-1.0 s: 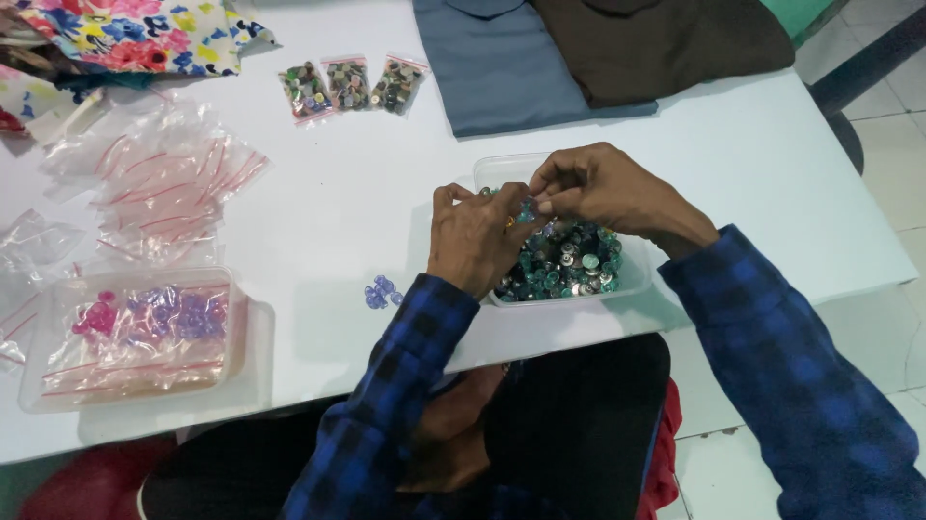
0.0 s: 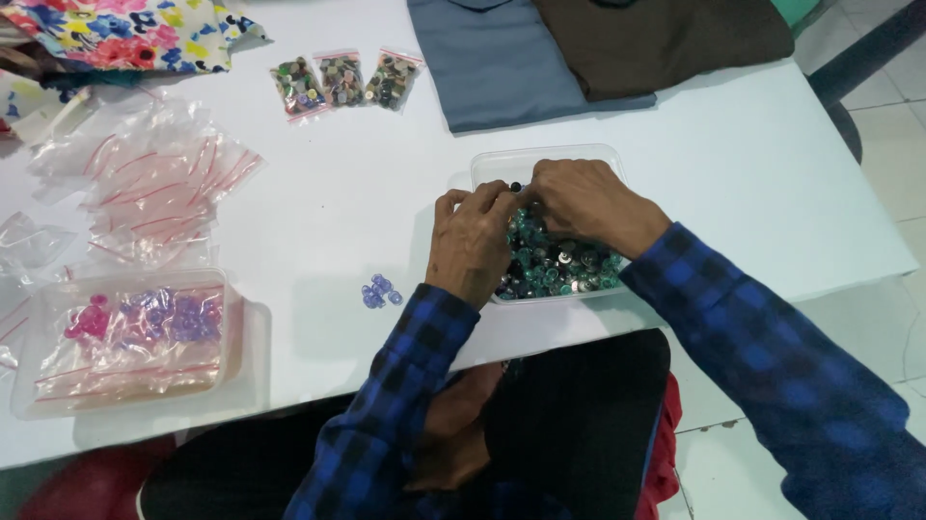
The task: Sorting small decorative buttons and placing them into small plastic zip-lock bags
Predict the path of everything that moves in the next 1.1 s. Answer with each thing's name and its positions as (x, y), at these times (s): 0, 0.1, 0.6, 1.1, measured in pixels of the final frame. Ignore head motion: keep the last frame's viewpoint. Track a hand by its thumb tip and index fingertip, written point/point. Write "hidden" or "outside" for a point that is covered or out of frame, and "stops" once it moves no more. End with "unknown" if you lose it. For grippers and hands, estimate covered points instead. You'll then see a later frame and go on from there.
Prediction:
translucent lavender button: hidden hidden (532, 222) (523, 194)
right hand: (549, 209)/(546, 202) (541, 219)/(537, 204) (539, 198)/(527, 199) (527, 228)/(513, 225)

